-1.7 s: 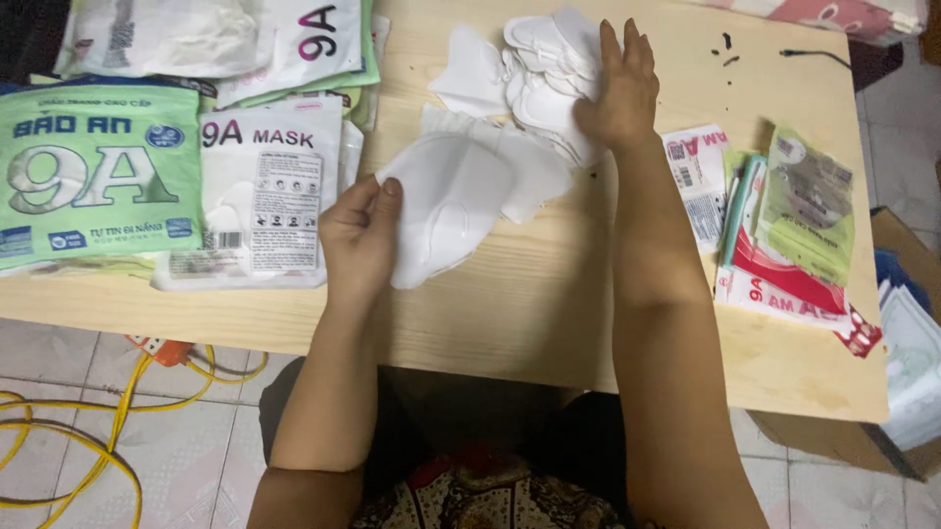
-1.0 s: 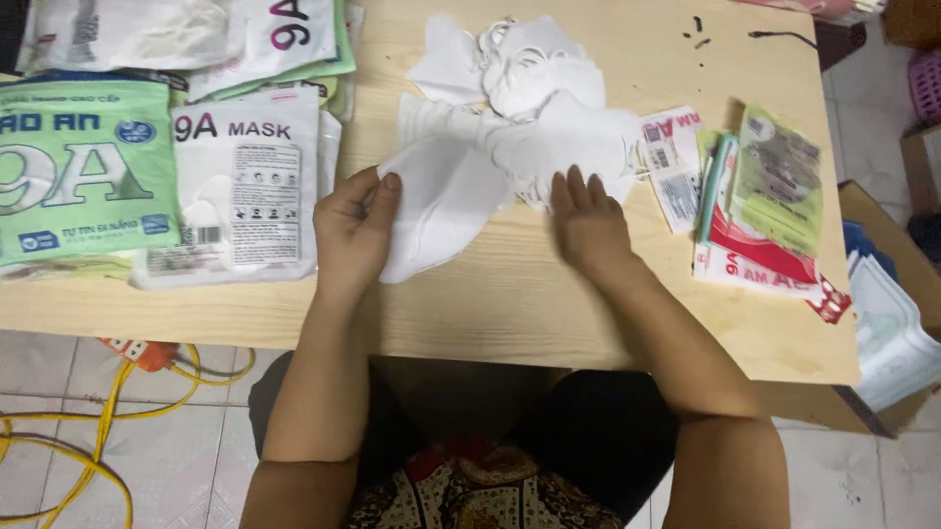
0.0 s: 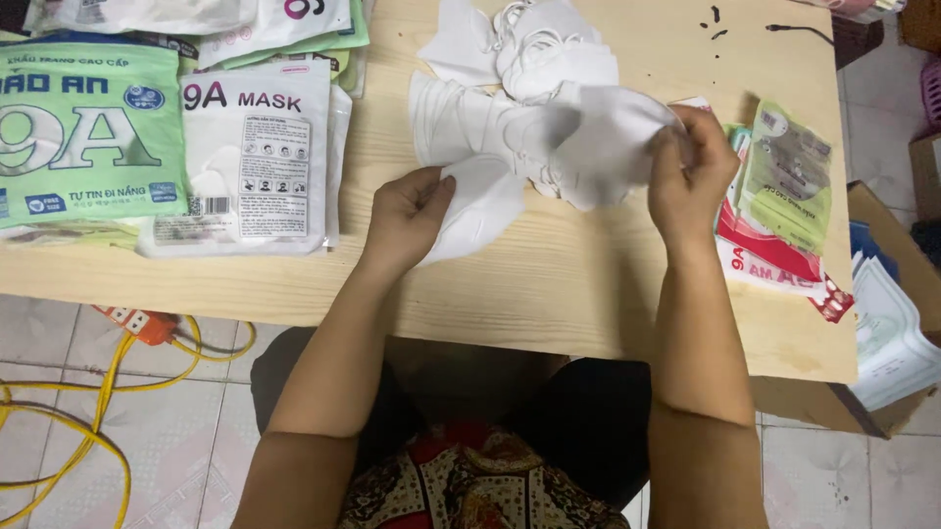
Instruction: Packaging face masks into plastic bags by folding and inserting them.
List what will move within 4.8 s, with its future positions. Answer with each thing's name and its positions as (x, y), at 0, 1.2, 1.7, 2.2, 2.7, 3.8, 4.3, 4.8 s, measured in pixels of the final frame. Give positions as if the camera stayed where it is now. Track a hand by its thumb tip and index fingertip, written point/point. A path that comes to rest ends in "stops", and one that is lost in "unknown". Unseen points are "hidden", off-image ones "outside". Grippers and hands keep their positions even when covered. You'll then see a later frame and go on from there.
stack of white folded masks: (473, 206) (479, 224) (482, 226) (476, 221) (470, 229) (487, 227) (485, 232) (487, 238)
white folded mask: (610, 140) (498, 217) hidden hidden hidden hidden hidden hidden
white folded mask: hidden (592, 137) (592, 137) (602, 149) (538, 254) hidden hidden hidden
left hand: (446, 183)/(455, 177) (460, 183)/(470, 181) (458, 188)/(466, 187) (447, 187)/(455, 182) (469, 197)/(479, 198) (468, 202)/(484, 204) (468, 204)/(468, 218) (472, 205)/(467, 226)
right hand: (665, 133)/(657, 116) (523, 204)/(531, 199) (546, 184)/(549, 173) (612, 171)/(608, 154) (558, 194)/(560, 188) (586, 131)/(623, 104) stops

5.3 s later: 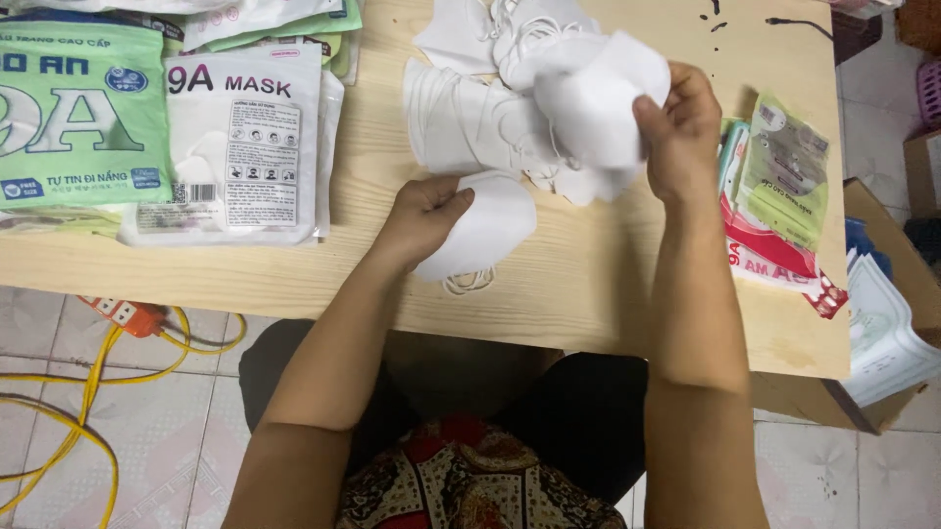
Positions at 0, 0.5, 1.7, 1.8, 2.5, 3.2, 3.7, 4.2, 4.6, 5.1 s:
white folded mask: (600, 103) (511, 230) hidden hidden hidden hidden hidden hidden hidden hidden
white folded mask: hidden (564, 125) (568, 115) (601, 106) (502, 233) hidden hidden hidden hidden hidden
white folded mask: hidden hidden hidden hidden (551, 123) (549, 126) (534, 202) (492, 228) hidden hidden
left hand: (468, 194)/(439, 213) (480, 193)/(487, 188) (477, 196)/(486, 200) (472, 194)/(469, 214) (482, 196)/(487, 187) (473, 196)/(477, 189) (468, 184)/(471, 183) (480, 186)/(479, 180) (477, 184)/(479, 176) (473, 181)/(475, 174)
right hand: (631, 109)/(653, 82) (529, 196)/(531, 194) (606, 90)/(614, 85) (637, 88)/(644, 84) (511, 200)/(512, 188) (576, 126)/(596, 110) (558, 181)/(561, 170) (503, 198)/(512, 198) (591, 149)/(616, 131) (561, 199)/(564, 158)

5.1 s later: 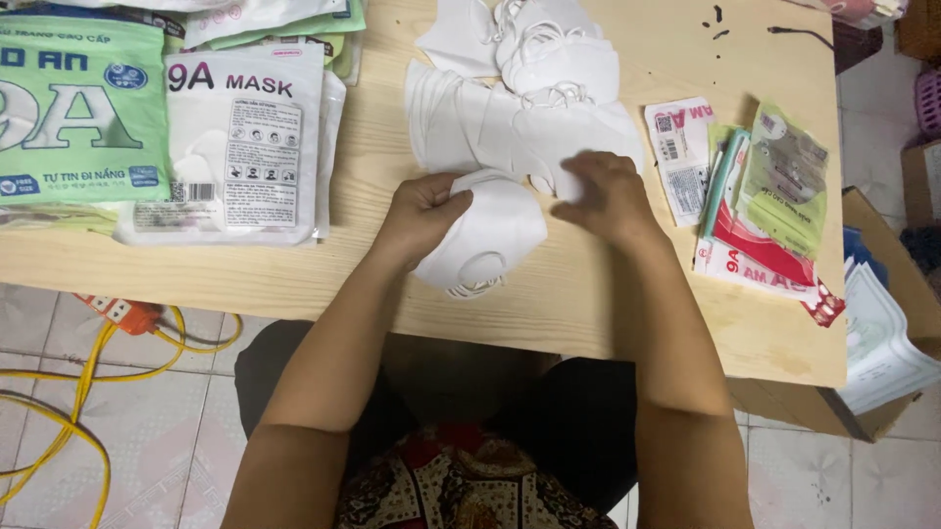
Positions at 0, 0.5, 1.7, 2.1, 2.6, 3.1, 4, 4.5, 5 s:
stack of white folded masks: (488, 231) (488, 228) (486, 232) (485, 233) (486, 230) (487, 243) (483, 242) (475, 203) (480, 139)
white folded mask: hidden hidden (572, 137) (575, 147) (592, 166) (505, 246) (491, 245) hidden hidden
left hand: (475, 187)/(476, 180) (473, 187)/(474, 181) (477, 194)/(474, 181) (478, 196)/(476, 182) (474, 190)/(472, 178) (494, 203)/(496, 190) (482, 190)/(481, 185) (442, 170)/(445, 156) (436, 200)/(437, 166)
right hand: (562, 206)/(566, 164) (623, 144)/(613, 133) (567, 183)/(559, 164) (591, 186)/(582, 164) (649, 140)/(665, 122) (510, 216)/(516, 197) (509, 202)/(511, 193) (546, 211)/(545, 190) (516, 192)/(547, 146)

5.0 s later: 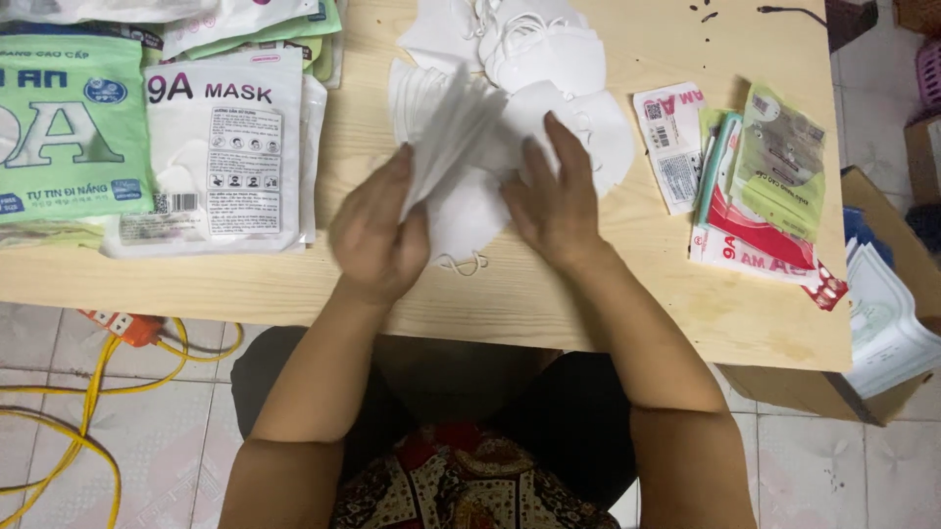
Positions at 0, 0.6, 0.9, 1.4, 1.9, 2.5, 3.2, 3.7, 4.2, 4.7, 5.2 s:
stack of white folded masks: (456, 135) (509, 239) (532, 221) (534, 229) (486, 226) (482, 193) (464, 234) stops
left hand: (416, 199)/(414, 164) (458, 184)/(458, 150) (484, 209)/(492, 179) (466, 191)/(487, 176) (480, 214)/(476, 192) (453, 176)/(413, 132) (436, 158)/(462, 174) (440, 158)/(468, 161) (446, 157)/(474, 158) stops
right hand: (502, 187)/(530, 139) (529, 238)/(529, 219) (536, 236)/(539, 214) (542, 225)/(544, 197) (563, 202)/(565, 162) (479, 217)/(489, 191) (498, 237)/(479, 216) (503, 233)/(487, 210) (498, 232)/(486, 203) (496, 235)/(492, 191) (474, 263)/(476, 220)

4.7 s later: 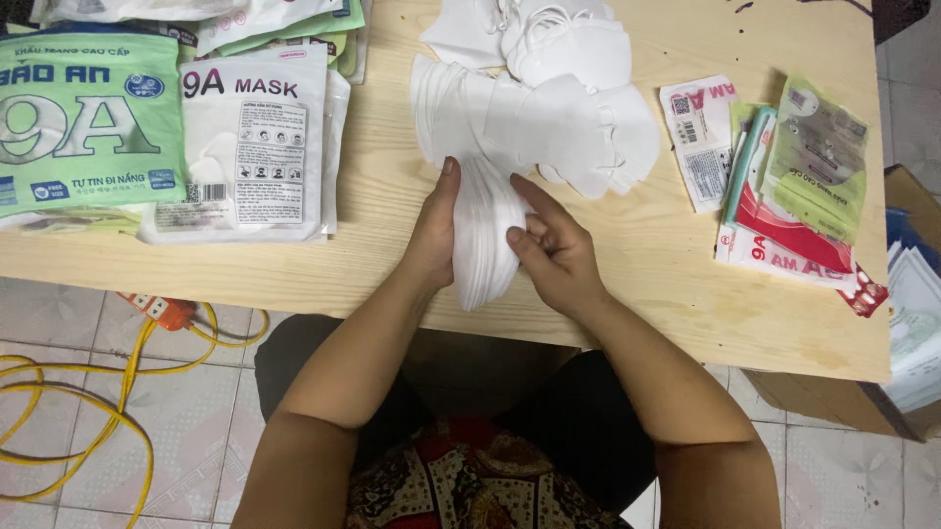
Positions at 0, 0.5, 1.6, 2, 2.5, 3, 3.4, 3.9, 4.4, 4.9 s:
left hand: (459, 153)/(494, 157) (458, 153)/(497, 155) (458, 167)/(481, 169) (462, 157)/(484, 157) (461, 155)/(481, 155) (461, 154)/(479, 156) (463, 149)/(483, 153) (461, 148)/(478, 154) stops
right hand: (514, 231)/(510, 187) (491, 259)/(494, 216) (511, 233)/(505, 219) (513, 232)/(509, 204) (505, 241)/(498, 211) (497, 250)/(491, 222) (509, 236)/(498, 204) (503, 244)/(495, 217) (495, 245)/(487, 218) (502, 239)/(491, 210)

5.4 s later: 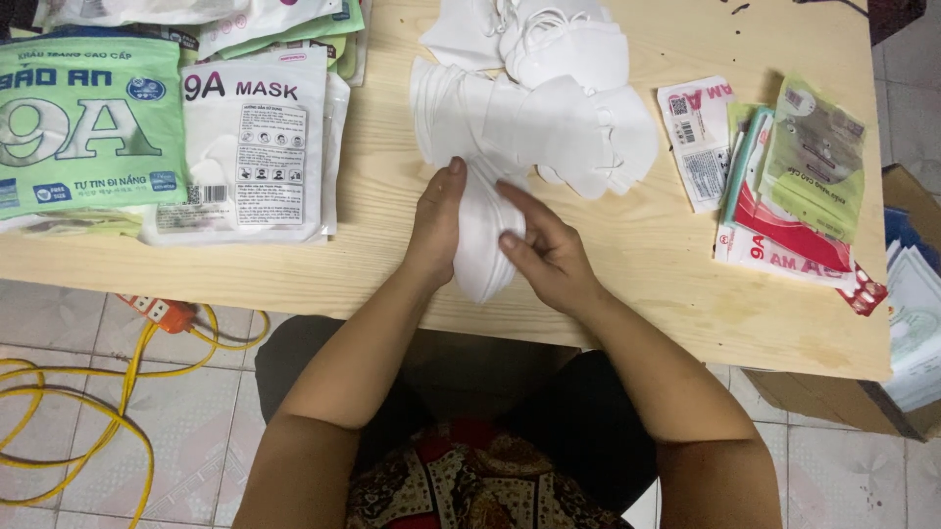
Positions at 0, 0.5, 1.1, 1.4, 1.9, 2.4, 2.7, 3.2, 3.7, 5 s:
stack of white folded masks: (487, 231) (567, 155) (479, 163) (299, 103) (318, 106) (371, 120) (372, 121) (381, 120) (377, 119) (616, 168)
white folded mask: hidden (492, 225) (492, 225) (492, 225) (457, 217) (606, 104) (606, 104) (606, 104) (606, 104) hidden
yellow-green plastic mask bag: (818, 160) (818, 160) (818, 160) (818, 160) (818, 160) (818, 160) (827, 148) (834, 157) (787, 126) (484, 145)
left hand: (458, 153)/(476, 164) (463, 167)/(460, 167) (499, 179)/(465, 161) (328, 127)/(342, 97) (339, 129)/(341, 99) (388, 137)/(360, 98) (388, 129)/(364, 97) (399, 132)/(376, 98) (393, 133)/(368, 97) (518, 216)/(523, 194)
right hand: (505, 242)/(507, 186) (600, 182)/(626, 143) (521, 220)/(532, 183) (475, 238)/(496, 187) (481, 219)/(481, 210) (713, 177)/(722, 156) (752, 207)/(788, 190) (748, 200)/(775, 174) (759, 171)/(768, 165) (621, 196)/(635, 166)

